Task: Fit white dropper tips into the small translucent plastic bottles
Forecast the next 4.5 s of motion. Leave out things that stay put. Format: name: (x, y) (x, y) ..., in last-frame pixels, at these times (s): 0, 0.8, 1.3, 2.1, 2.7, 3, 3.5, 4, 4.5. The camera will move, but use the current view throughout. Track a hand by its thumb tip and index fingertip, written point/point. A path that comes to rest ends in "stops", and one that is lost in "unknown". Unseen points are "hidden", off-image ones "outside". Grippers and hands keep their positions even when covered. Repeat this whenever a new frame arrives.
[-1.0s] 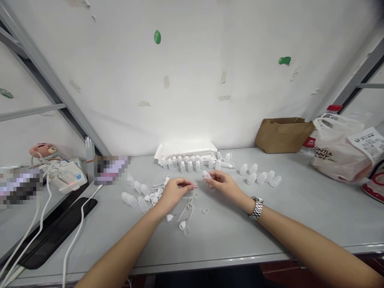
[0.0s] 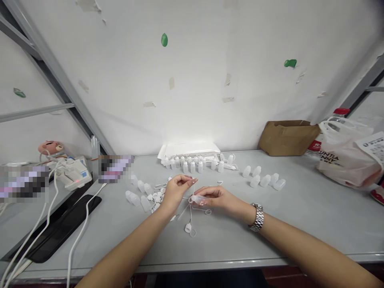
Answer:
small translucent plastic bottle: (198, 199) (203, 192) (204, 194) (204, 188) stops
left hand: (196, 179)/(192, 182) (196, 180)/(187, 170) (196, 181)/(192, 171) (197, 179)/(197, 177) (198, 180)/(198, 177) (199, 181)/(199, 178) (198, 179)/(200, 176) stops
right hand: (201, 204)/(193, 201) (204, 191)/(199, 194) (206, 195)/(200, 195) (205, 191)/(198, 188) (202, 190)/(201, 187) (201, 193)/(199, 188) (204, 189)/(203, 183) (207, 191)/(203, 183) (203, 190)/(201, 187)

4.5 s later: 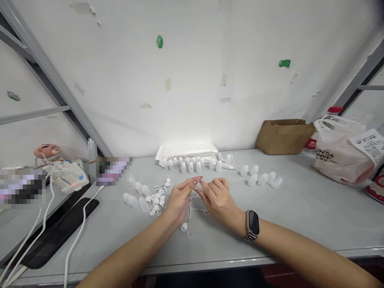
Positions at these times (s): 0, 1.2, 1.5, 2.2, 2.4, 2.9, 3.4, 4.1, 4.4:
right hand: (201, 191)/(198, 187) (197, 188)/(196, 186) (198, 189)/(198, 191) (197, 189)/(197, 190) (202, 186)/(209, 199) (198, 187)/(199, 192) (204, 182)/(205, 195) (200, 185)/(202, 194) (205, 183)/(203, 190)

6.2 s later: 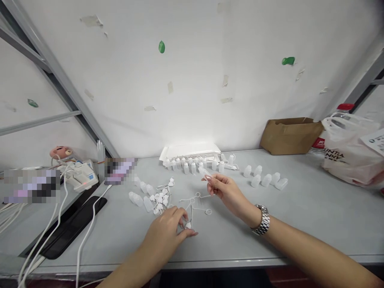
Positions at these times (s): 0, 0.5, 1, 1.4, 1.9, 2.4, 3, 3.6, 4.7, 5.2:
small translucent plastic bottle: (205, 174) (206, 174) (206, 178) (204, 181) (203, 184) (205, 185) (202, 183) (201, 185) (210, 174) (212, 177)
white cap with tether loop: (188, 226) (186, 219) (190, 166) (195, 175) (195, 179) (198, 182) (194, 179) (195, 182) (203, 172) (204, 178)
left hand: (193, 231)/(189, 225) (185, 220)/(189, 220) (189, 162)/(189, 161) (192, 171)/(194, 171) (195, 174)/(197, 175) (196, 176)/(198, 176) (193, 174)/(195, 175) (195, 175)/(196, 177) (193, 173)/(191, 165) (192, 178)/(196, 170)
right hand: (208, 176)/(206, 183) (209, 178)/(206, 183) (207, 180)/(206, 185) (203, 184)/(203, 188) (207, 177)/(206, 195) (210, 176)/(206, 198) (202, 187)/(205, 183) (204, 186)/(206, 194) (216, 177)/(212, 175) (217, 180)/(213, 176)

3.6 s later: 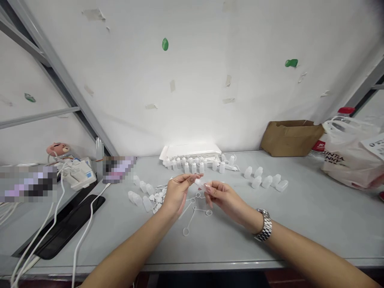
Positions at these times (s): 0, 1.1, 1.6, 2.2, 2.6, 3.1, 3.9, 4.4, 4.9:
small translucent plastic bottle: (203, 186) (212, 174) (213, 178) (213, 179) (212, 176) (210, 184) (208, 185) (203, 191) (203, 191)
white cap with tether loop: (197, 182) (205, 172) (206, 178) (206, 179) (205, 176) (201, 181) (199, 181) (196, 184) (197, 185)
left hand: (197, 176)/(198, 177) (194, 173)/(192, 165) (194, 178)/(198, 171) (193, 179)/(199, 173) (193, 172)/(196, 171) (193, 172)/(198, 175) (194, 173)/(198, 175) (192, 174)/(194, 176) (196, 177)/(199, 179)
right hand: (206, 186)/(208, 195) (218, 177)/(213, 175) (219, 181)/(214, 176) (219, 182)/(214, 177) (220, 180)/(215, 175) (213, 189)/(209, 182) (211, 189)/(208, 182) (205, 195)/(204, 189) (206, 196)/(204, 189)

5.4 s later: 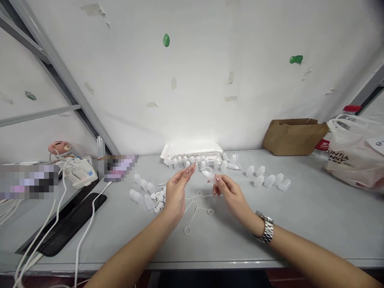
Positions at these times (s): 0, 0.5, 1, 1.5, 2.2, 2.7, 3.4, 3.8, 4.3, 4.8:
small translucent plastic bottle: (209, 175) (208, 181) (211, 180) (212, 179) (238, 165) (232, 166) stops
small translucent plastic bottle: (259, 181) (259, 181) (259, 181) (259, 181) (259, 181) (259, 181) (259, 181) (261, 183) (227, 184) (221, 183)
white cap with tether loop: (204, 172) (203, 177) (203, 176) (204, 175) (235, 162) stops
left hand: (190, 168)/(194, 166) (196, 173)/(199, 171) (192, 167)/(200, 169) (201, 172)/(202, 168) (199, 172)/(200, 168) (200, 174)/(202, 169) (200, 180)/(202, 177) (198, 185)/(197, 184) (209, 194)/(209, 186) (211, 191)/(213, 193)
right hand: (217, 177)/(213, 187) (214, 179)/(211, 192) (212, 182)/(210, 183) (212, 183)/(211, 180) (231, 166)/(235, 172) (230, 166)/(235, 169) (248, 164)/(254, 166) (257, 182)/(259, 182) (223, 190)/(222, 187) (211, 188)/(213, 187)

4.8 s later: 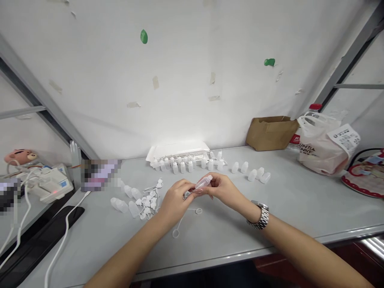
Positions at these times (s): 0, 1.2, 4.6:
small translucent plastic bottle: (203, 182) (209, 203) (203, 201)
small white dropper tip: hidden (189, 194) (189, 182)
left hand: (197, 191)/(200, 192) (190, 200)/(191, 196) (191, 183)/(195, 181)
right hand: (197, 188)/(200, 187) (197, 216)/(204, 218) (213, 197)/(194, 206)

